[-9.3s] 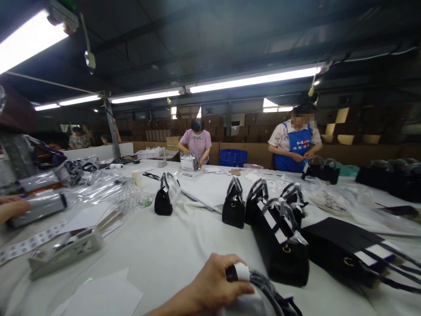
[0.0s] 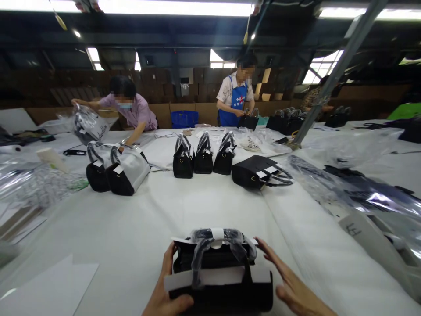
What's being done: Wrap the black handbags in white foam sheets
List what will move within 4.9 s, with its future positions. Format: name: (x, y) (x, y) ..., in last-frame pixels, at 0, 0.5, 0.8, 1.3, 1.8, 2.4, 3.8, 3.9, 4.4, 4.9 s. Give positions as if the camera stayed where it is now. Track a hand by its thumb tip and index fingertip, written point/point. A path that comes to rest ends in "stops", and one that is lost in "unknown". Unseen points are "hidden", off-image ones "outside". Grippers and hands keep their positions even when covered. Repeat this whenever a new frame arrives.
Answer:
black handbag: (220, 276) (216, 266) (221, 260) (214, 269) (214, 271) (217, 271) (216, 256) (216, 258) (214, 258) (212, 254)
left hand: (186, 294)/(172, 241) (186, 273)/(173, 237) (184, 256)/(179, 239) (187, 239)/(194, 248) (186, 236)/(193, 244) (183, 231)/(178, 231) (212, 221)/(208, 215) (210, 219)/(206, 215) (209, 215)/(206, 215) (219, 209)/(217, 213)

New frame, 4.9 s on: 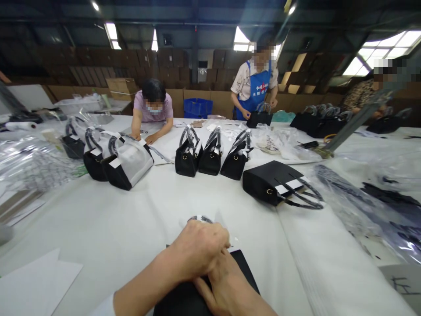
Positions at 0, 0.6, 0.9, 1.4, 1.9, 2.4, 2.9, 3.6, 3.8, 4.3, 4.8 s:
black handbag: (205, 281) (202, 291) (202, 291) (202, 291) (202, 291) (202, 291) (202, 291) (202, 291) (200, 298) (196, 310) (197, 290)
white foam sheet: (205, 234) (199, 240) (200, 252) (206, 255) (207, 265) (207, 281) (199, 298) outside outside outside outside
left hand: (220, 239)/(218, 243) (188, 256)/(198, 261) (187, 270)/(196, 276) (212, 230)/(208, 223) unknown
right hand: (196, 274)/(194, 253) (221, 238)/(205, 219) (218, 247)/(213, 254) (230, 285)/(211, 269) (232, 294)/(214, 281) (239, 309)/(217, 287) outside/(211, 306) outside outside outside outside

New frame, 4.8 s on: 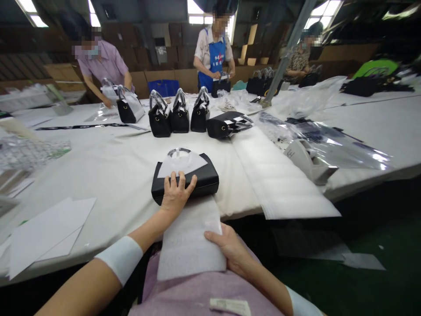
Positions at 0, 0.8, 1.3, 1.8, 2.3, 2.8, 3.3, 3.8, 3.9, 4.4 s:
white foam sheet: (191, 239) (191, 210) (186, 191) (184, 181) (184, 175) (181, 176) (181, 170) (185, 173) (185, 173) (182, 174)
left hand: (185, 190)/(195, 176) (192, 172)/(192, 168) (192, 179)/(195, 171) (182, 172)/(188, 163) (177, 174)/(183, 173) (176, 175)/(182, 177) (161, 170)/(174, 171) (172, 169)/(169, 176) stops
right hand: (206, 234)/(204, 223) (209, 196)/(209, 192) (197, 172)/(195, 171) (199, 162)/(197, 164) (201, 162)/(200, 162) (199, 165)/(192, 168) (199, 158)/(197, 161) (202, 158)/(203, 160) (201, 157)/(204, 156) (188, 164)/(188, 167)

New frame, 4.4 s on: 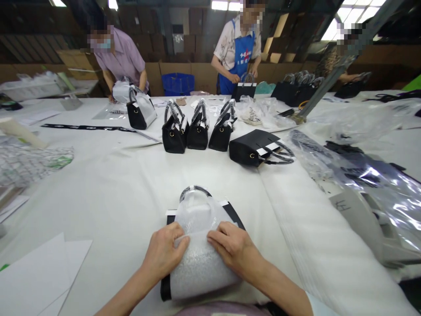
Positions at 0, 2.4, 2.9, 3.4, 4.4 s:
white foam sheet: (201, 253) hidden hidden (209, 247) (206, 247)
piece of clear tape: hidden hidden outside (359, 265) (218, 222)
right hand: (211, 239)/(210, 241) outside outside unknown

